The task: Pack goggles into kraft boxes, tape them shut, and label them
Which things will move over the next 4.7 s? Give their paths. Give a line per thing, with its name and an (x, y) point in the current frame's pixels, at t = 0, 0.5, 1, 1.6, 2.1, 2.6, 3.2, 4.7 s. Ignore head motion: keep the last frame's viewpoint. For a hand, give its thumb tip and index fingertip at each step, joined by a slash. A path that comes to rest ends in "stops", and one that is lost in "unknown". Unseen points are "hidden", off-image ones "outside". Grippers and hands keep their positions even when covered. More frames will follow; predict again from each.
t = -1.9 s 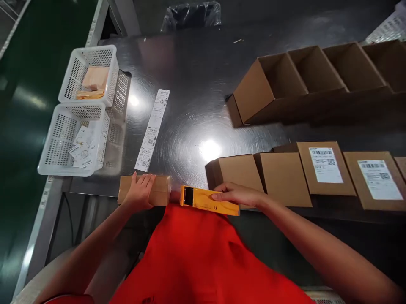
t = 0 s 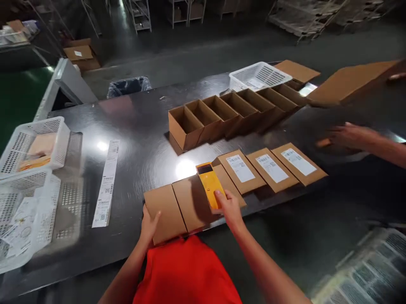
yellow tape dispenser: (211, 187) (151, 157) stops
strip of shipping labels: (107, 183) (108, 182) (105, 185) (109, 291) (167, 262) (182, 272) (209, 291) hidden
white shipping label: hidden hidden hidden hidden (168, 236) (161, 207) stops
white shipping label: hidden hidden hidden hidden hidden hidden (199, 272) (187, 195)
left hand: (159, 211)/(148, 202) (111, 216)/(109, 216) (110, 205)/(111, 208) (103, 294)/(107, 264) (170, 256)/(174, 264) unknown
right hand: (214, 190)/(213, 193) (145, 167)/(147, 162) (149, 197)/(148, 195) (98, 295)/(102, 281) (161, 216)/(162, 217) (160, 243)/(149, 221) (194, 269)/(182, 251) (183, 202)/(181, 184)

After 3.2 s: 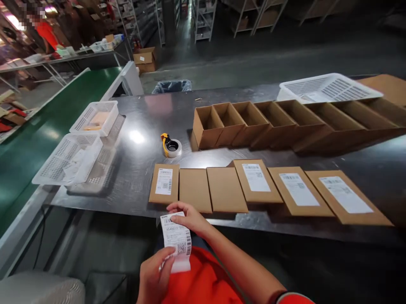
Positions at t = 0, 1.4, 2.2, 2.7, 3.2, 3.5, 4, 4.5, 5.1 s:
sealed kraft box: (226, 190) (226, 190) (226, 190) (226, 190) (226, 190) (226, 190) (226, 190) (226, 190) (252, 182)
strip of shipping labels: (177, 243) hidden (225, 231) (239, 263) (222, 241) (215, 259) (196, 223) (165, 200) (196, 196)
white shipping label: (176, 236) (192, 185) stops
white shipping label: hidden hidden hidden hidden hidden (237, 171) (226, 189) (224, 174) (253, 180)
right hand: (171, 220)/(168, 210) (184, 186)/(188, 171) (215, 224)/(215, 223) (226, 239)/(221, 231) (250, 191)/(248, 195) (245, 188)/(237, 185) (213, 184)/(216, 170) (210, 195)/(212, 178) (248, 203)/(249, 195)

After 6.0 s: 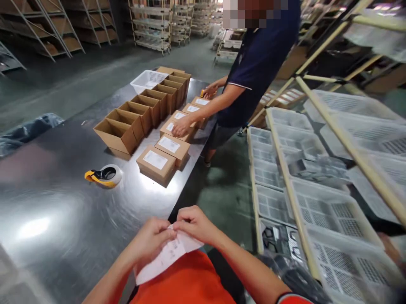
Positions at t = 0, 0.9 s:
strip of shipping labels: (168, 252) outside
left hand: (176, 229)/(168, 241) (285, 287)/(279, 276)
right hand: (172, 222)/(182, 229) outside

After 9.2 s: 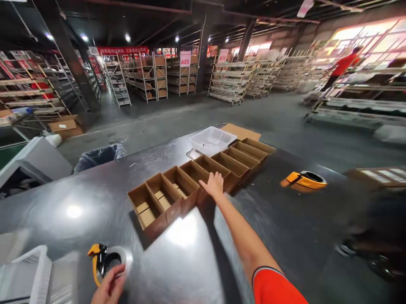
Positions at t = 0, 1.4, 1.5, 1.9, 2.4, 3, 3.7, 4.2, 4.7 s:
pair of open kraft boxes: (155, 203) outside outside outside outside outside outside stops
group of three open kraft boxes: (200, 177) (160, 257) (142, 269) (135, 301) outside outside outside stops
right hand: (200, 180)/(211, 174) (160, 273)/(148, 247) (144, 285)/(132, 257) outside/(129, 281) outside outside outside unknown

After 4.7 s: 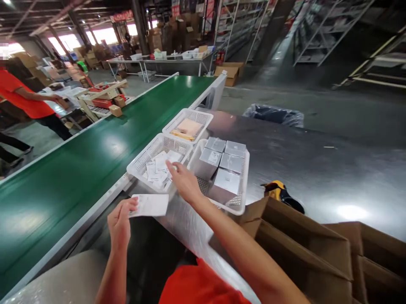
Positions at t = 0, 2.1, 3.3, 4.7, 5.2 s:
strip of shipping labels: (149, 205) (239, 242) (177, 181) (206, 202) (206, 202)
silver goggles box: (225, 186) (225, 186) (224, 186) outside (322, 303)
left hand: (129, 206)/(134, 207) (218, 200)/(212, 203) (179, 192)/(177, 191) outside/(320, 245) outside/(303, 245)

